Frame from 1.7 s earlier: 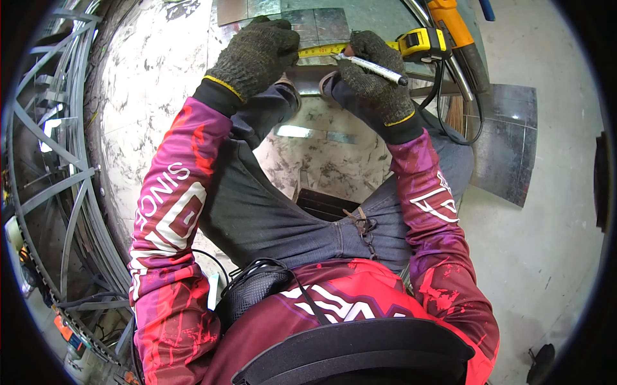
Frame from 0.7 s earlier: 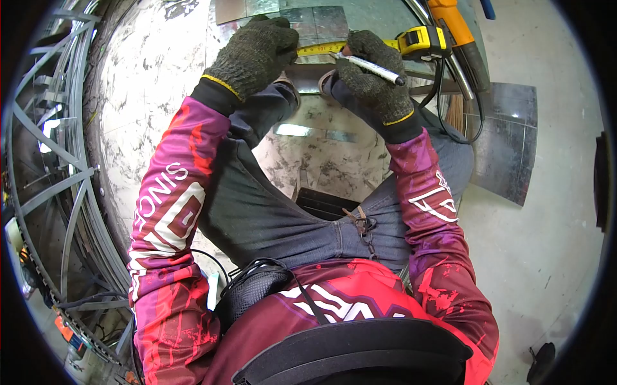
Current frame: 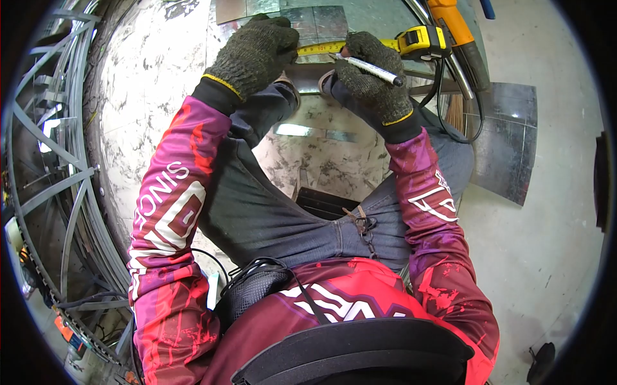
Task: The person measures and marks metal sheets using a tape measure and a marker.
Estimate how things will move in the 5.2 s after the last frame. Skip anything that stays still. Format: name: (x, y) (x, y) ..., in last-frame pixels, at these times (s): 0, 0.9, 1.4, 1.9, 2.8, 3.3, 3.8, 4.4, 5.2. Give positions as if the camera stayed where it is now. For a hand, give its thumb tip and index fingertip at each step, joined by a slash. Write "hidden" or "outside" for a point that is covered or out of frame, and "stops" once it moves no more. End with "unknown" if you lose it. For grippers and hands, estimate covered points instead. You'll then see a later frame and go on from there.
white marker pen: (368, 67) (357, 69) (351, 70) (350, 70) (350, 71) (351, 70) (351, 71) (385, 63) (373, 67)
right hand: (336, 67)/(342, 48) (325, 76)/(331, 57) (323, 79)/(328, 60) (321, 81)/(328, 61) (323, 79)/(328, 62) (323, 78)/(327, 62) (323, 77)/(326, 62) (353, 67)/(352, 58) (348, 78)/(342, 62)

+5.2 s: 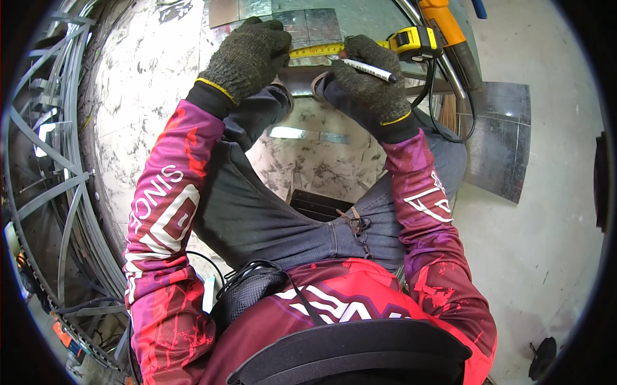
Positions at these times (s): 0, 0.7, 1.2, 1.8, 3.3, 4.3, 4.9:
yellow and black tape measure: (415, 41) (413, 41) (412, 41) (414, 42) (414, 43) (395, 30) (385, 36)
white marker pen: (364, 68) (358, 68) (357, 68) (356, 68) (356, 68) (403, 36) (405, 29)
left hand: (286, 56)/(283, 46) (286, 56)/(283, 47) (286, 56)/(283, 46) (286, 56)/(284, 46) (287, 56)/(286, 45) (267, 18)/(265, 8) (318, 88)/(329, 60)
right hand: (340, 80)/(334, 65) (328, 72)/(332, 55) (328, 70)/(333, 52) (325, 72)/(331, 52) (327, 72)/(332, 54) (390, 28)/(402, 4) (394, 23)/(408, 5)

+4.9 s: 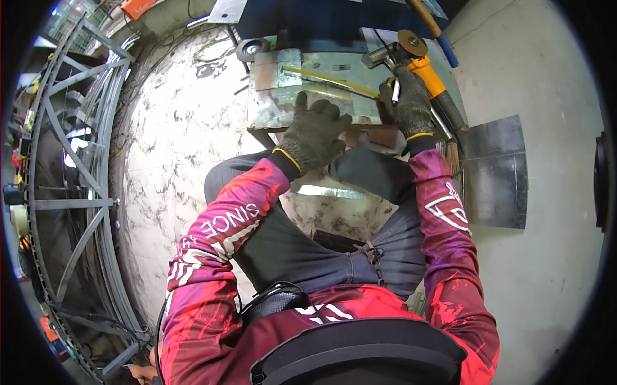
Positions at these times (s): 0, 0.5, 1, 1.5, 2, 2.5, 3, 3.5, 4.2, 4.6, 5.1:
yellow and black tape measure: (384, 98) (397, 94) stops
white marker pen: (396, 90) (437, 164) (433, 165) (428, 165) (411, 164) (404, 165) (409, 165) (424, 170) (428, 166) (367, 150) (375, 155)
small marked metal sheet: (326, 100) (333, 105) (341, 106) (334, 109) (334, 113) (333, 111) (325, 112) stops
steel try square: (228, 10) (228, 10) (228, 10) (228, 10) (228, 10) (228, 10) (228, 10) outside (317, 127) (322, 124) (329, 127)
left hand: (336, 141)/(344, 120) (329, 120)/(322, 92) (332, 131)/(333, 93) (342, 137)/(316, 117) (317, 130)/(327, 95) (332, 143)/(315, 118) (328, 68)/(320, 27) outside (250, 131)/(248, 122) (277, 138)/(278, 109) (281, 135)/(296, 107)
right hand: (388, 87)/(397, 71) (429, 156)/(438, 145) (423, 157)/(431, 146) (419, 155)/(424, 146) (401, 157)/(406, 146) (395, 161)/(398, 146) (400, 161)/(403, 146) (416, 160)/(420, 151) (409, 158)/(416, 145) (348, 160)/(363, 127) (357, 163)/(374, 133)

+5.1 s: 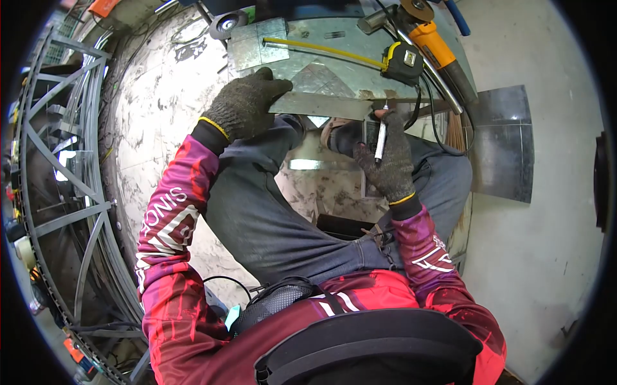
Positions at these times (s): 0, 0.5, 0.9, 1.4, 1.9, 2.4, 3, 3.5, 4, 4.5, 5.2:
white marker pen: (381, 137) (389, 131) (377, 130) (360, 108) (363, 114) (368, 120) (406, 166) (465, 226) (466, 211) (458, 214) (461, 205)
small marked metal sheet: (319, 89) (323, 87) (315, 90) (311, 103) (314, 103) (316, 111) (344, 138) (415, 190) (410, 184) stops
steel try square: (326, 106) (333, 102) (326, 107) (307, 89) (296, 93) (302, 101) (326, 141) (403, 186) (398, 172) (387, 174) (388, 169)
left hand: (271, 119)/(285, 85) (301, 118)/(310, 77) (302, 126)/(298, 93) (268, 111)/(275, 86) (302, 134)/(296, 123) (319, 125)/(323, 126) (341, 165)/(342, 145) (399, 205)/(406, 191) (384, 204)/(404, 189) (373, 204)/(393, 186) (378, 203)/(398, 185)
right hand: (361, 146)/(379, 111) (368, 142)/(386, 105) (361, 142)/(373, 104) (344, 119)/(352, 80) (346, 120)/(356, 83) (352, 128)/(366, 92) (389, 172)/(403, 136) (449, 227)/(468, 201) (450, 213)/(470, 186) (440, 217)/(459, 188) (444, 209)/(464, 178)

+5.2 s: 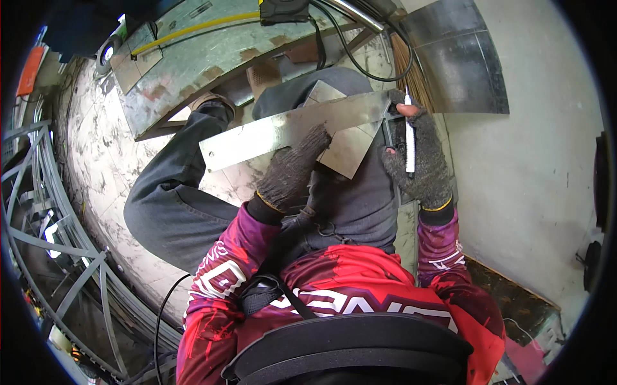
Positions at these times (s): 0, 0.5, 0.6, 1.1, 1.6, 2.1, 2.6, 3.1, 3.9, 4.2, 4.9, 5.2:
white marker pen: (410, 140) (414, 140) (417, 141) (420, 146) (420, 144) (418, 144) (415, 140) (411, 130) stops
small marked metal sheet: (338, 129) (347, 134) (350, 137) (353, 139) (355, 139) (354, 137) (355, 137) (358, 137) stops
steel try square: (304, 124) (310, 129) (314, 132) (319, 136) stops
left hand: (310, 165)/(324, 139) (306, 170)/(322, 143) (308, 175)/(328, 151) (313, 178)/(332, 159) (315, 167)/(334, 149) (314, 162)/(330, 144) (317, 162)/(329, 142) (326, 150)/(330, 143) (324, 164)/(337, 143) (326, 166)/(342, 147) (327, 169)/(337, 147) (327, 165)/(336, 142)
right hand: (389, 150)/(401, 106) (394, 151)/(405, 107) (397, 152)/(407, 110) (401, 156)/(411, 116) (402, 154)/(409, 115) (402, 153)/(408, 114) (400, 144)/(406, 108) (399, 134)/(398, 102) (403, 129)/(398, 95) (403, 131)/(397, 97) (402, 134)/(396, 99) (404, 130)/(397, 98)

